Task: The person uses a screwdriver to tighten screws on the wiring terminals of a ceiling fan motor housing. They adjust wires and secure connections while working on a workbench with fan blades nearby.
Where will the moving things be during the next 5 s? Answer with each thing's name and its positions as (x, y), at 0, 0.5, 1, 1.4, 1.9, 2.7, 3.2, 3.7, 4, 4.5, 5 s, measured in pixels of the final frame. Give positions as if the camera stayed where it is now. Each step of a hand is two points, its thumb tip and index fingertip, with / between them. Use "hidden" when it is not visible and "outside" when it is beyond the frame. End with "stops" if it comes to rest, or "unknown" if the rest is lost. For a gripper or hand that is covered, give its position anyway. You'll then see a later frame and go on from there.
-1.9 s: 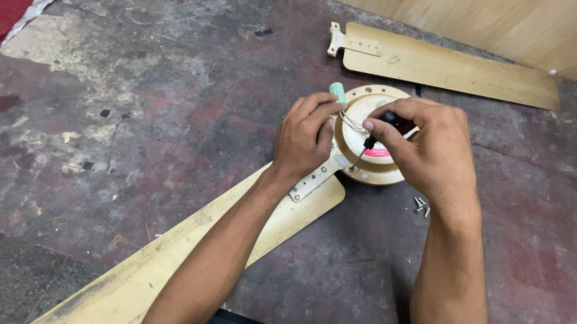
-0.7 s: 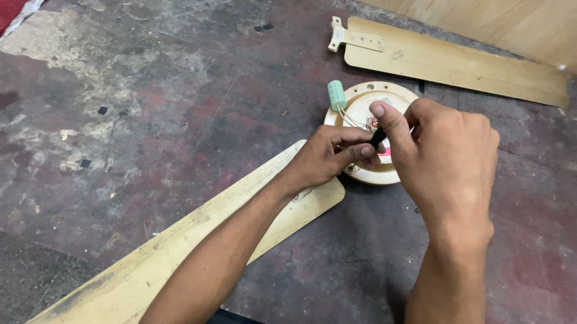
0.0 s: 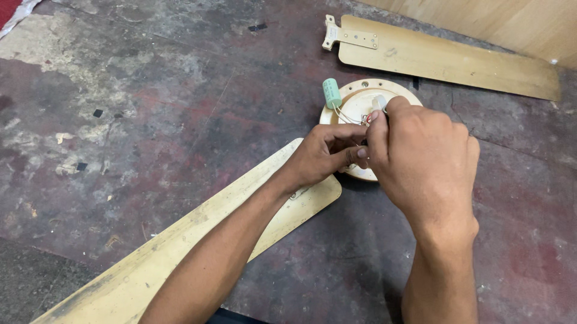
left hand: (367, 152)/(380, 135) (362, 143)/(375, 134) (365, 146)/(375, 138) (363, 144)/(377, 138) (366, 155)/(370, 159) (350, 171)/(346, 166) stops
right hand: (378, 113)/(393, 129) (378, 132)/(373, 115) (366, 111)/(384, 112) (370, 111)/(383, 117) (371, 116)/(382, 103) (370, 113)/(385, 119) (371, 118)/(390, 122) (368, 131)/(386, 125) (379, 129)/(372, 122) (376, 128)/(369, 111) (374, 122)/(392, 122)

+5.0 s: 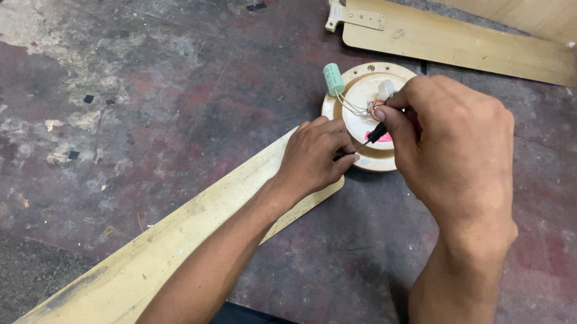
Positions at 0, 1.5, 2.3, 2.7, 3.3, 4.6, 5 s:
left hand: (355, 159)/(346, 157) (344, 157)/(348, 152) (354, 152)/(356, 149) (354, 153)/(358, 148) (356, 154)/(356, 152) stops
right hand: (381, 109)/(401, 109) (389, 108)/(377, 100) (381, 101)/(405, 108) (391, 116)/(377, 103) (385, 111)/(392, 108) (382, 106)/(394, 113) (391, 121)/(372, 111)

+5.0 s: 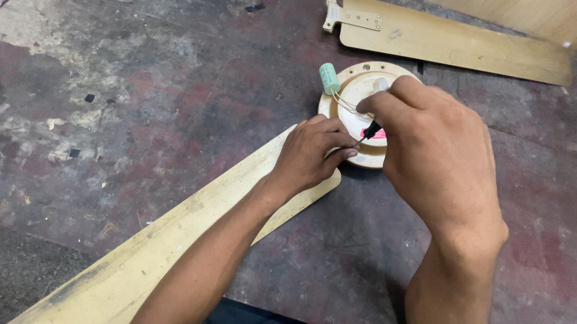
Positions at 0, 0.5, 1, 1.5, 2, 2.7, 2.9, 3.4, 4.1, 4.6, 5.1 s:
black-handled screwdriver: (371, 130) (372, 123) (382, 122) (366, 130) (367, 127) (367, 131) (364, 131) (367, 134) (364, 132) stops
right hand: (388, 117)/(369, 107) (378, 96)/(405, 107) (411, 106)/(408, 105) (373, 119)/(376, 99) (377, 113)/(387, 107) (383, 112)/(374, 107) (382, 125)/(356, 110) (372, 109)/(387, 109) (366, 127)/(366, 104) (382, 112)/(377, 102) (359, 109)/(373, 109)

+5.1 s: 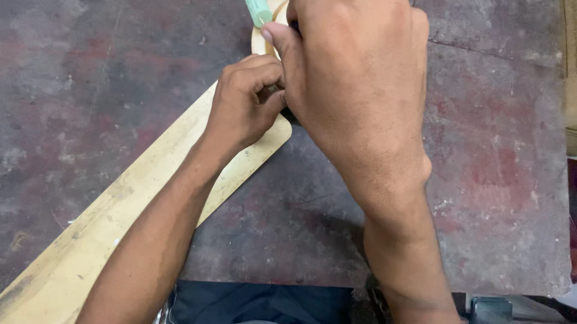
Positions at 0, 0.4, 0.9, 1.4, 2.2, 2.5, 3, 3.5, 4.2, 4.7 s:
black-handled screwdriver: (281, 53) (283, 58) (273, 56) (261, 58) (274, 41) (283, 58) (278, 52) (267, 56) (404, 20) hidden
small metal screw: hidden hidden hidden hidden hidden hidden (211, 85) (213, 84) (239, 27) (234, 53)
left hand: (291, 94)/(288, 87) (294, 92)/(294, 84) (297, 93)/(290, 86) (292, 92)/(291, 89) (291, 92)/(287, 89) (293, 95)/(290, 89) (287, 105)/(288, 90) (289, 104)/(285, 90) (260, 49)/(269, 20) (284, 68)/(272, 13)
right hand: (277, 25)/(293, 21) (296, 43)/(280, 27) (270, 24)/(296, 20) (277, 40)/(276, 23) (279, 58)/(271, 26) (291, 27)/(312, 24) (307, 29)/(289, 20) (298, 42)/(267, 29) outside (270, 61)/(291, 58)

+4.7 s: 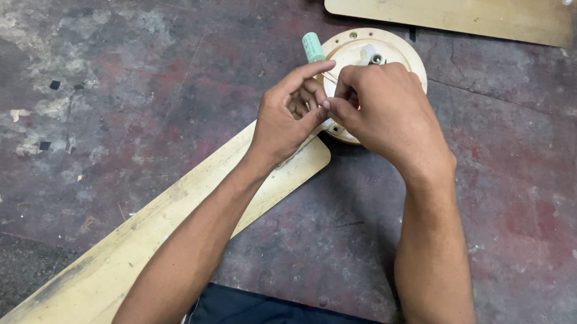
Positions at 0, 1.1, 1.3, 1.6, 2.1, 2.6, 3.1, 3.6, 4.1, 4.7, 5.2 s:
black-handled screwdriver: hidden (516, 172) (516, 172) (516, 172) (516, 172) (454, 140) (359, 91) (322, 84) (316, 90) (330, 84) (340, 78)
small metal screw: (325, 105) (425, 135) (418, 138) (419, 140) (390, 154) stops
left hand: (336, 109)/(333, 65) (333, 105)/(337, 90) (332, 106)/(337, 91) (331, 105)/(336, 90) (330, 104)/(335, 91) (297, 85)/(302, 80) (295, 85)/(303, 77) (305, 94)/(318, 77) (312, 102)/(318, 88) (318, 102)/(307, 103) (288, 102)/(307, 95)
right hand: (326, 103)/(345, 102) (438, 135)/(434, 126) (431, 134)/(433, 121) (425, 129)/(421, 127) (419, 125)/(414, 141) (486, 59)/(472, 50) (381, 55)/(383, 30) (335, 65)/(326, 54) (329, 75)/(320, 61) (310, 92)/(313, 95) (328, 66)/(344, 51)

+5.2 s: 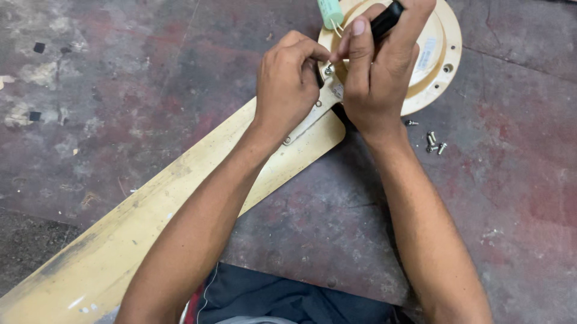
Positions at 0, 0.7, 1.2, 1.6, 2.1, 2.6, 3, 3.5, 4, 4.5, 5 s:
black-handled screwdriver: (377, 27) (370, 18) (360, 17) (360, 18) (365, 25) (367, 18) (361, 18) (362, 18) (348, 36) (338, 43) (326, 43)
left hand: (306, 62)/(327, 55) (312, 68)/(325, 60) (316, 73)/(327, 59) (317, 75)/(326, 60) (312, 71)/(330, 59) (318, 75)/(329, 61) (316, 70)/(333, 56) (327, 68)/(334, 60) (335, 69)/(337, 60) (333, 69)/(337, 59) (331, 57)/(331, 56)
right hand: (359, 15)/outside (352, 5)/outside (344, 7)/outside (346, 6)/outside outside (358, 4)/outside (351, 15)/outside (350, 14)/(354, 8) (335, 7)/(361, 28) (345, 34)/(328, 3) (338, 40)/outside

